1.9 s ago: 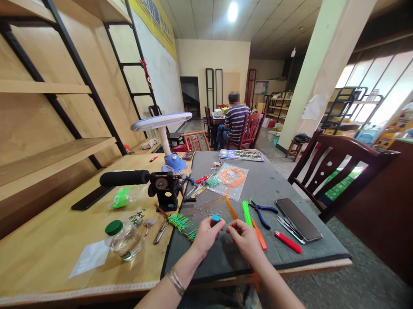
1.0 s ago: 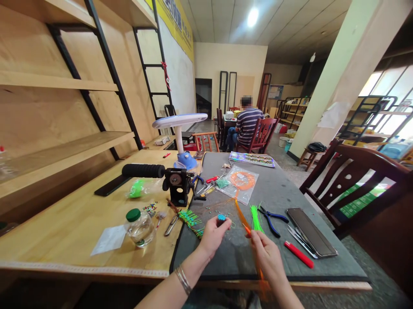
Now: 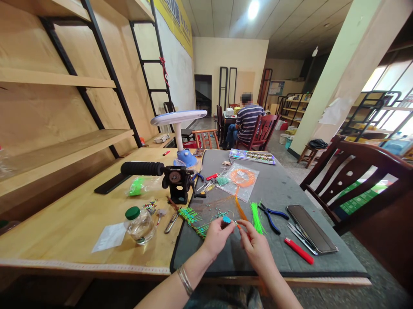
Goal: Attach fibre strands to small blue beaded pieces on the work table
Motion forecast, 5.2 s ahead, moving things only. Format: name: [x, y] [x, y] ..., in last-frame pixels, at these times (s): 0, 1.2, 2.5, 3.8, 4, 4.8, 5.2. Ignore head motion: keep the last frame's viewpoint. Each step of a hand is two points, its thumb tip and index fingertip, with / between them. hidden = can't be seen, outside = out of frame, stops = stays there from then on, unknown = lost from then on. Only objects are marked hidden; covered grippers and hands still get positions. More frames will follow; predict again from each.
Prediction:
stick with blue beaded tip: [226, 221] [232, 220] [228, 219] [238, 231] [236, 231] [236, 226] [232, 224]
orange-handled pointed tool: [241, 229] [244, 231] [243, 231] [253, 243] [253, 243] [271, 243] [276, 251]
left hand: [237, 221]/[234, 228] [235, 225]/[235, 228] [237, 221]/[234, 226] [248, 239]/[250, 236] [247, 240]/[247, 239] [246, 233]/[244, 236] [243, 231]/[241, 235]
right hand: [241, 230]/[236, 225] [242, 231]/[236, 229] [241, 229]/[238, 232] [249, 240]/[247, 246] [248, 241]/[247, 247] [262, 236]/[259, 235] [296, 243]/[291, 238]

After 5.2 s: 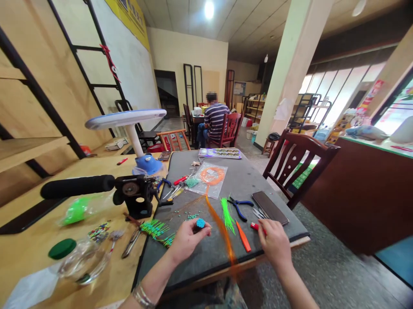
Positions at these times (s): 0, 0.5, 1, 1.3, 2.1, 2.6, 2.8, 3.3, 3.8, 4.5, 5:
stick with blue beaded tip: [200, 224] [200, 220] [193, 215] [191, 213] [194, 214] [204, 219] [205, 219] [206, 217] [208, 218] [203, 227] [201, 224]
blue-handled pliers: [238, 207] [237, 205] [242, 195] [220, 224] [220, 228] [220, 222] [221, 224] [226, 221] [235, 227] [238, 207] [238, 207]
left hand: [212, 228]/[210, 232] [212, 225]/[211, 229] [205, 216]/[205, 219] [204, 214]/[204, 219] [207, 216]/[206, 216] [214, 225]/[212, 226] [213, 226]/[212, 227] [217, 223]/[217, 222] [221, 221]/[219, 226] [217, 230]/[215, 233] [216, 226]/[213, 229]
right hand: [259, 224]/[256, 221] [244, 213]/[245, 205] [240, 199]/[242, 196] [224, 228]/[222, 220] [217, 231]/[217, 231] [220, 227]/[222, 228] [219, 225]/[223, 227] [222, 228]/[223, 227] [233, 229]/[233, 228] [254, 209]/[254, 210] [258, 207]/[258, 211]

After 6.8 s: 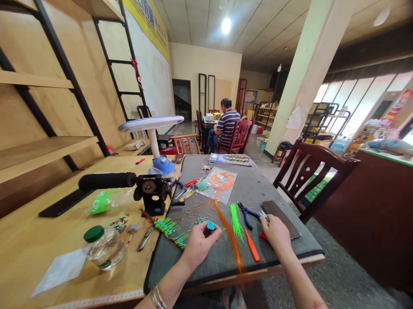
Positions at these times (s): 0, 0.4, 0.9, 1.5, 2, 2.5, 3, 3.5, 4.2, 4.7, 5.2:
stick with blue beaded tip: [210, 227] [209, 225] [215, 226] [216, 227] [216, 227] [214, 226] [210, 225] [211, 223] [207, 219] [211, 217] [208, 223]
red lighter: [265, 237] [264, 239] [238, 240] [233, 240] [232, 239] [236, 237] [263, 233] [263, 240] [264, 243] stops
single green fibre strand: [223, 229] [221, 228] [226, 230] [226, 232] [226, 232] [225, 231] [223, 229] [222, 226] [219, 222] [218, 225] [217, 228]
left hand: [222, 230]/[220, 236] [221, 229]/[218, 235] [224, 229]/[223, 234] [227, 232]/[224, 237] [225, 231]/[223, 238] [223, 231]/[221, 236] [221, 228]/[218, 234] [219, 225]/[218, 231] [218, 221]/[215, 227] [220, 223]/[214, 223] [219, 232]/[216, 225]
right hand: [263, 217]/[265, 220] [268, 238]/[265, 241] [237, 223]/[231, 244] [232, 224]/[228, 245] [232, 223]/[228, 245] [237, 220]/[232, 242] [260, 234]/[261, 234] [252, 232]/[254, 227] [238, 231]/[237, 220] [224, 229]/[216, 222] [224, 228]/[221, 229]

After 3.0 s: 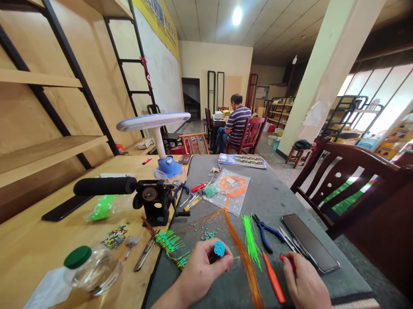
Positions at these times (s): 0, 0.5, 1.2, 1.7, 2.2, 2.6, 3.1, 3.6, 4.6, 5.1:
stick with blue beaded tip: [219, 249] [220, 245] [216, 239] [220, 237] [216, 243] [217, 244] [216, 243] [217, 244] [197, 252] [189, 269]
red lighter: [288, 263] [291, 276] stops
single green fibre strand: [236, 257] [234, 250] [231, 245] [230, 248] [228, 250] [229, 251] [227, 250] [227, 250] [210, 255] [196, 269]
left hand: [234, 257]/[230, 264] [231, 249]/[230, 258] [230, 243]/[226, 252] [232, 246]/[224, 245] [230, 258]/[227, 246] [228, 251]/[227, 250] [227, 251]/[226, 251] [227, 253]/[224, 254] [199, 261]/[202, 262] [181, 271]/[191, 273]
right hand: [283, 260]/[283, 259] [274, 260]/[275, 252] [255, 257]/[254, 242] [236, 252]/[227, 243] [236, 250]/[233, 252] [235, 253]/[231, 250] [231, 249]/[229, 254] [230, 251]/[228, 253] [221, 262]/[217, 263] [208, 276]/[201, 281]

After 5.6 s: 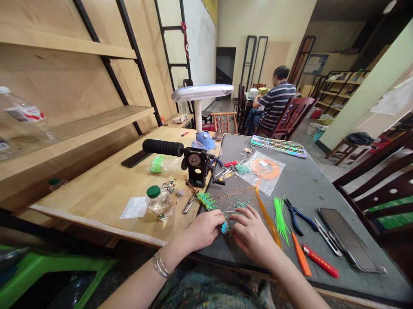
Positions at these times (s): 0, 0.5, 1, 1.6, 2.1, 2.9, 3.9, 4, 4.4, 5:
stick with blue beaded tip: [224, 227] [223, 230] [216, 231] [262, 232] [252, 241] [253, 239] [256, 225] [254, 225] [248, 224] [244, 214]
red lighter: [321, 262] [321, 262] [321, 262] [321, 262] [321, 262] [321, 262] [321, 262] [321, 262] [313, 257] [274, 244]
single green fibre strand: hidden hidden hidden hidden hidden hidden [262, 214] [267, 221] [258, 218] [253, 211]
left hand: [218, 227]/[224, 232] [217, 231]/[227, 234] [213, 228]/[223, 230] [258, 233]/[263, 236] [247, 240]/[250, 244] [256, 243]/[260, 247] [275, 238]/[262, 238] [273, 237]/[261, 236] [264, 233]/[258, 233] [259, 221]/[254, 219]
right hand: [236, 232]/[230, 234] [233, 242]/[234, 249] [234, 246]/[234, 252] [271, 259]/[265, 256] [285, 260]/[278, 256] unknown

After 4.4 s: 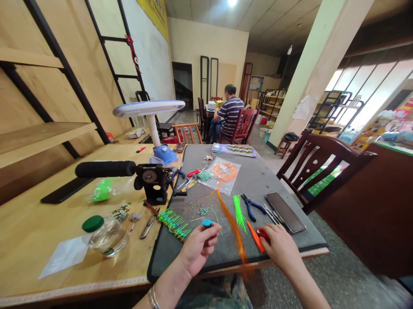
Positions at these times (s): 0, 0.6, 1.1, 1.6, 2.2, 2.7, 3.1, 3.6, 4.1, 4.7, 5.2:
stick with blue beaded tip: [206, 224] [204, 217] [203, 212] [201, 211] [201, 209] [202, 209] [202, 209] [202, 211] [192, 221] [198, 251] [218, 267]
red lighter: [263, 234] [231, 234] [220, 228] [218, 227] [217, 226] [217, 226] [217, 226] [237, 225] [261, 230] [268, 236] [268, 236]
single green fibre strand: [216, 215] [212, 211] [210, 206] [208, 203] [208, 202] [209, 203] [208, 203] [208, 204] [200, 215] [205, 242] [227, 249]
left hand: [220, 227]/[217, 230] [216, 218]/[214, 218] [215, 211]/[211, 217] [214, 208]/[210, 215] [215, 209]/[210, 213] [215, 207]/[210, 213] [216, 208]/[210, 214] [212, 210]/[208, 214] [206, 223]/[202, 227] [210, 259]/[208, 266] [214, 270]/[221, 272]
right hand: [263, 234]/[259, 231] [233, 217]/[223, 234] [220, 213]/[216, 231] [219, 213]/[215, 229] [218, 212]/[213, 229] [219, 212]/[214, 228] [218, 212]/[213, 229] [238, 214]/[231, 223] [255, 229]/[252, 224] [235, 255]/[224, 244] [240, 265]/[229, 260]

